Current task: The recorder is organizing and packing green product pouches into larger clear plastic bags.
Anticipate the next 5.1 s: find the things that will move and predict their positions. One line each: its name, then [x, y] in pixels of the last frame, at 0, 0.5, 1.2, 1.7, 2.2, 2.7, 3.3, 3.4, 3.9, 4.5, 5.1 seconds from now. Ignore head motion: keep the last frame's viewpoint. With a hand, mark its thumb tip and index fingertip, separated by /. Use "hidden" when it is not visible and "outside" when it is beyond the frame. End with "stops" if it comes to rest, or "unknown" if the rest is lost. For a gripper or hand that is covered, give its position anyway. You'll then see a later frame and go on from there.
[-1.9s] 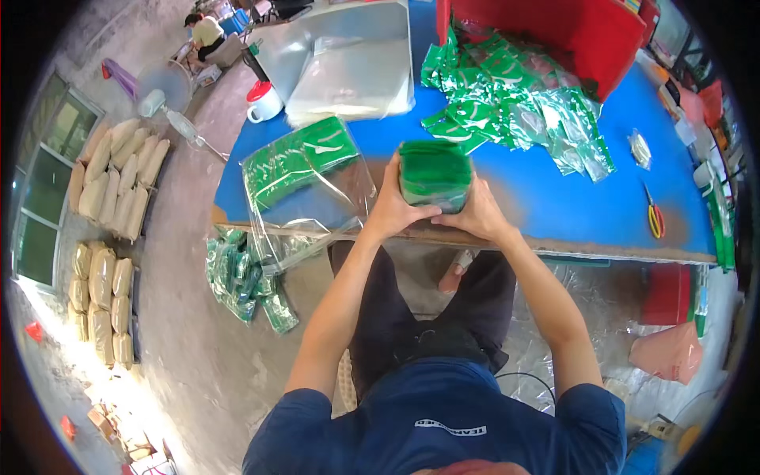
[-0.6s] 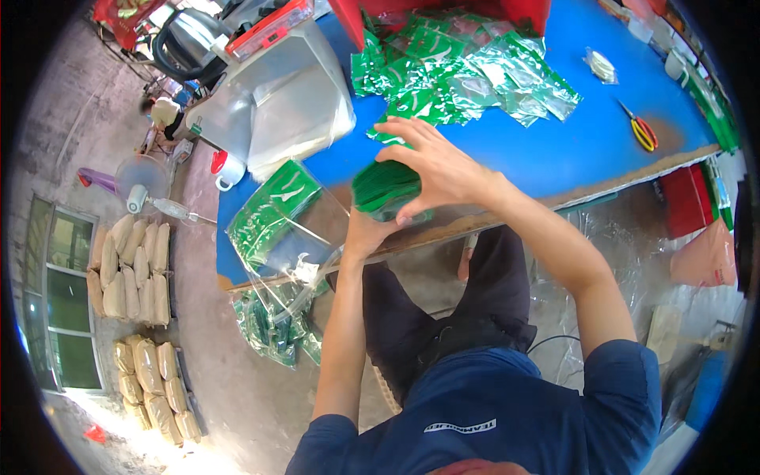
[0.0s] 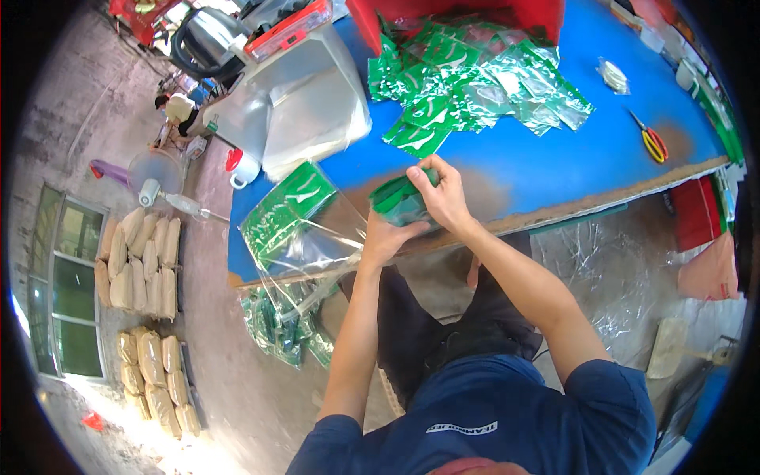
stack of green pouches: [401, 198] [419, 188] [418, 173] [418, 171] [416, 190] [422, 205] [433, 239] [433, 248] [437, 230] [385, 250] [375, 258]
left hand: [428, 226]/[411, 186] [435, 223]/[414, 180] [434, 209]/[382, 169] [423, 207]/[388, 179] [427, 223]/[379, 176] [434, 236]/[404, 187] [389, 223]/[387, 212] [390, 227]/[384, 217] [306, 280]/[299, 244] [327, 245]/[325, 236] [341, 208]/[339, 203]
right hand: [407, 173]/[416, 176] [431, 227]/[431, 165] [422, 209]/[426, 167] [442, 178]/[444, 149] [428, 197]/[431, 163] [434, 233]/[407, 171] [420, 252]/[412, 215] [419, 259]/[411, 222] [446, 203]/[435, 204] [376, 233]/[376, 225] [354, 227]/[354, 231]

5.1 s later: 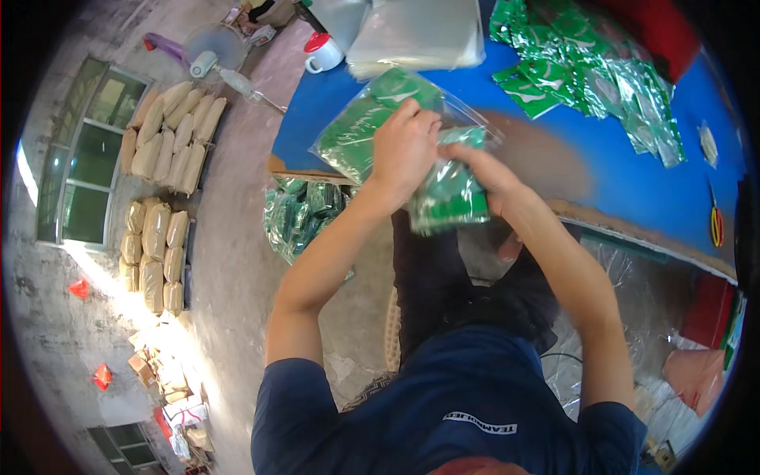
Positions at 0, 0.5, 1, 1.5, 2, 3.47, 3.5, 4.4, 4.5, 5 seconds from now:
stack of green pouches: [451, 190] [439, 163] [426, 137] [435, 130] [438, 140] [452, 140] [452, 141] [445, 143] [447, 143] [461, 137]
large clear plastic bag with green pouches: [386, 128] [404, 132] [442, 144] [459, 138] [459, 138] [472, 149] [472, 149] [463, 155] [467, 156] [464, 163]
left hand: [437, 124]/[436, 118] [468, 103]/[466, 99] [371, 96]/[379, 96] [403, 125]/[392, 118] [410, 132]/[395, 122] [427, 102]/[427, 97] [424, 102]/[421, 95] [418, 146]/[412, 97] [427, 157]/[419, 101] [468, 176]/[476, 128]
right hand: [444, 149]/[437, 153] [430, 100]/[416, 117] [450, 121]/[438, 119] [423, 125]/[412, 140] [467, 134]/[468, 150] [493, 111]/[508, 128] [497, 117]/[512, 131] [488, 113]/[497, 137] [478, 118]/[487, 140] [491, 256]/[473, 251]

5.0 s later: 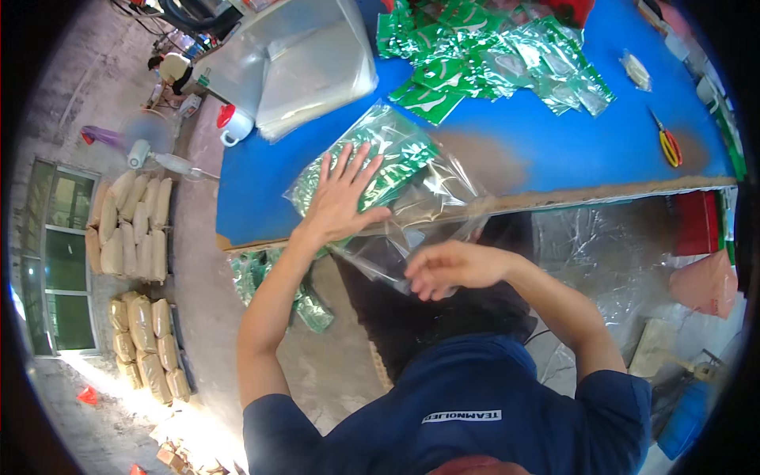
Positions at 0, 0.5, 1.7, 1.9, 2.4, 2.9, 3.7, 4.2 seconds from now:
stack of green pouches: [368, 172] [379, 172] [280, 181] stops
large clear plastic bag with green pouches: [382, 194] [392, 195] [286, 191] stops
stack of green pouches: hidden hidden [429, 211] [420, 214] [429, 216] [417, 227] [384, 221] [385, 230]
loose bunch of green pouches: [457, 71] [461, 67] [443, 121] [443, 121] [443, 121] [438, 119] [438, 117] [466, 117]
green pouch: hidden hidden [466, 169] [452, 185] hidden hidden hidden hidden
left hand: [385, 208]/[379, 159] [400, 194]/[394, 154] [433, 229]/[436, 222] [420, 232]/[423, 226] [442, 234]/[445, 224] [427, 250]/[425, 236] [393, 242]/[391, 226] [396, 254]/[392, 230]
right hand: [426, 277]/[410, 277] [476, 73]/[486, 48] [476, 204]/[477, 175] [461, 231]/[456, 212] [469, 231]/[452, 208] [476, 150]/[487, 114] [421, 149]/[423, 119] [425, 214]/[426, 217]

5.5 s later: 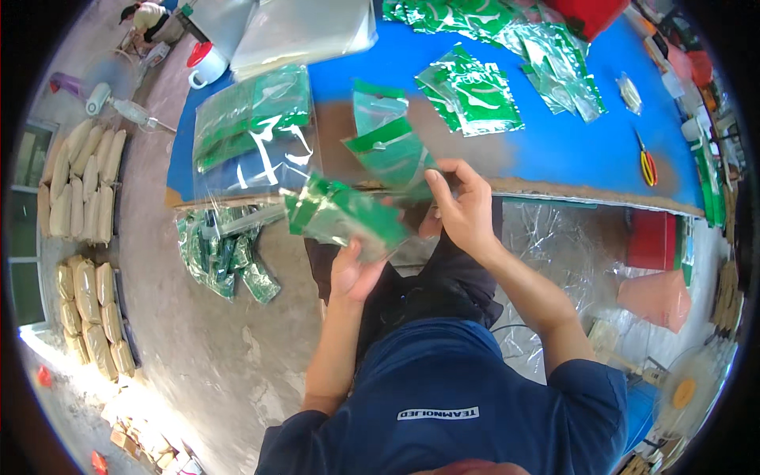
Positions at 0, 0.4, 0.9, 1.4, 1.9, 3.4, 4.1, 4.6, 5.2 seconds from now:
stack of green pouches: [344, 216] [344, 201] [361, 209] [365, 205] [375, 192] [354, 198] [353, 196] [352, 136] [388, 114]
loose bunch of green pouches: [470, 93] [470, 93] [470, 93] [460, 92] [453, 107] hidden hidden hidden hidden
green pouch: [379, 104] [366, 133] [436, 151] hidden hidden hidden hidden hidden hidden
left hand: [353, 245]/[370, 207] [356, 222]/[349, 200] [367, 239]/[366, 212] [373, 239]/[371, 213] [383, 214]/[381, 195] [351, 232]/[350, 210] [357, 220]/[353, 198] [379, 180]/[346, 147] [404, 163]/[354, 91]
right hand: [427, 180]/[427, 174] [392, 165]/[393, 146] [454, 183]/[457, 164] [460, 131]/[466, 111] [435, 177]/[443, 159] [409, 214]/[396, 160] [431, 148]/[428, 145] [399, 161]/[414, 92] [406, 156]/[407, 102]

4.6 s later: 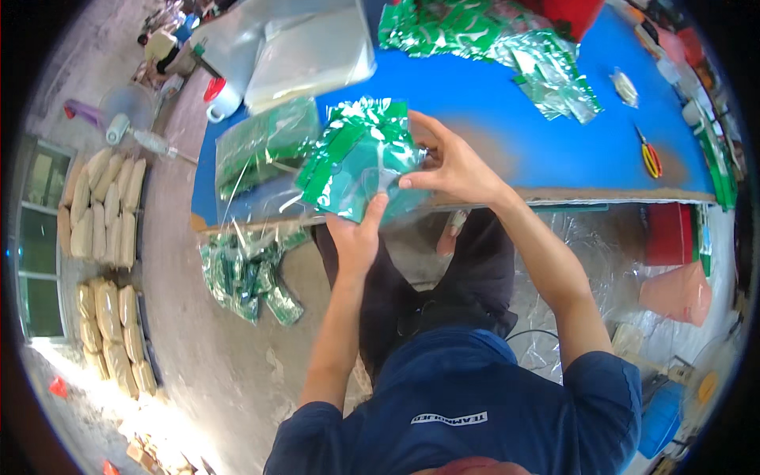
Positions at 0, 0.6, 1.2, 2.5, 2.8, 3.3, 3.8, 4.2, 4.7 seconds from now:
stack of green pouches: [361, 160] [393, 138] [408, 153] [357, 217] [350, 237] [365, 209] [351, 233] [402, 219] [398, 217]
loose bunch of silvery green pouches: [555, 78] [555, 78] [555, 78] [555, 78] [555, 78] [555, 78] [555, 78] [481, 108] [471, 108]
green pouch: hidden hidden hidden [407, 64] [375, 138] hidden hidden hidden hidden
green pouch: hidden hidden hidden hidden hidden [404, 50] [402, 185] hidden hidden
left hand: [388, 199]/[357, 171] [411, 182]/[361, 119] [407, 178]/[363, 116] [356, 243]/[364, 222] [357, 265]/[359, 236] [372, 245]/[366, 219] [351, 273]/[366, 240] [396, 256]/[403, 232] [393, 249]/[400, 224]
right hand: [403, 180]/[416, 116] [413, 176]/[410, 126] [421, 174]/[430, 128] [405, 90]/[418, 66] [381, 202]/[378, 155] [380, 85]/[391, 63] [420, 199]/[417, 180] [513, 126]/[532, 111] [488, 167]/[498, 136]

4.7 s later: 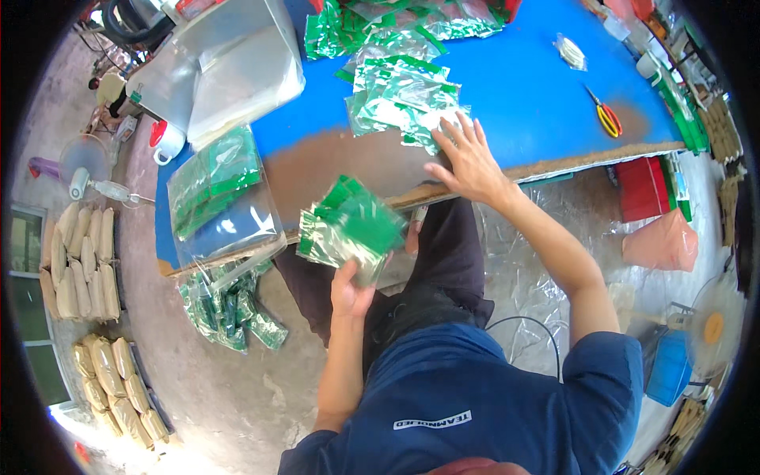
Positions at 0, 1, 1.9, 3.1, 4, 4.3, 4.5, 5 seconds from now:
stack of green pouches: [349, 228] [345, 231] [325, 234] [273, 196] [318, 159] [320, 165] [322, 166] [311, 213]
loose bunch of silvery green pouches: [404, 103] [414, 115] stops
left hand: [349, 262]/[354, 234] [345, 269]/[351, 242] [327, 276]/[335, 248] [302, 248]/[268, 221] [339, 189]/[276, 139] [345, 194]/[279, 141] [342, 192]/[279, 145] [308, 253]/[307, 198]
right hand: [429, 160]/[435, 127] [402, 215]/[391, 181] [375, 233]/[355, 215] [302, 247]/[327, 119] [345, 193]/[341, 115] [345, 202]/[335, 128] [348, 205]/[336, 132] [363, 153]/[349, 210]

